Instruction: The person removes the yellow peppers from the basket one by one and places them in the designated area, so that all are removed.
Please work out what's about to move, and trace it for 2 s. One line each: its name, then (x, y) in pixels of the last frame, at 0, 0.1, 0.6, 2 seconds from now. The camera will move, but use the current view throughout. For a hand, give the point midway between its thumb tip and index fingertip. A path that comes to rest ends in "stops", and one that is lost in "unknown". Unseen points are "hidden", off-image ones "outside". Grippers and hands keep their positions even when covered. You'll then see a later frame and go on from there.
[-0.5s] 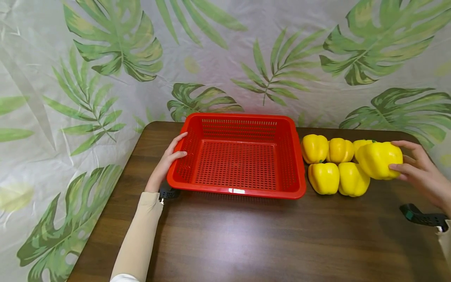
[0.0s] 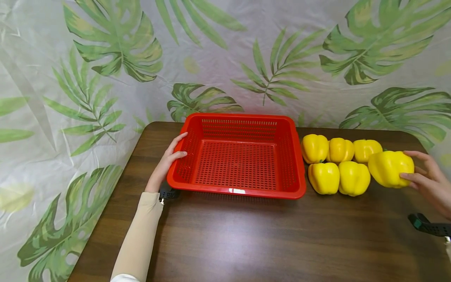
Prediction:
yellow bell pepper: (390, 169) (392, 172) (386, 179) (381, 182)
right hand: (403, 162) (405, 165) (396, 172) unknown

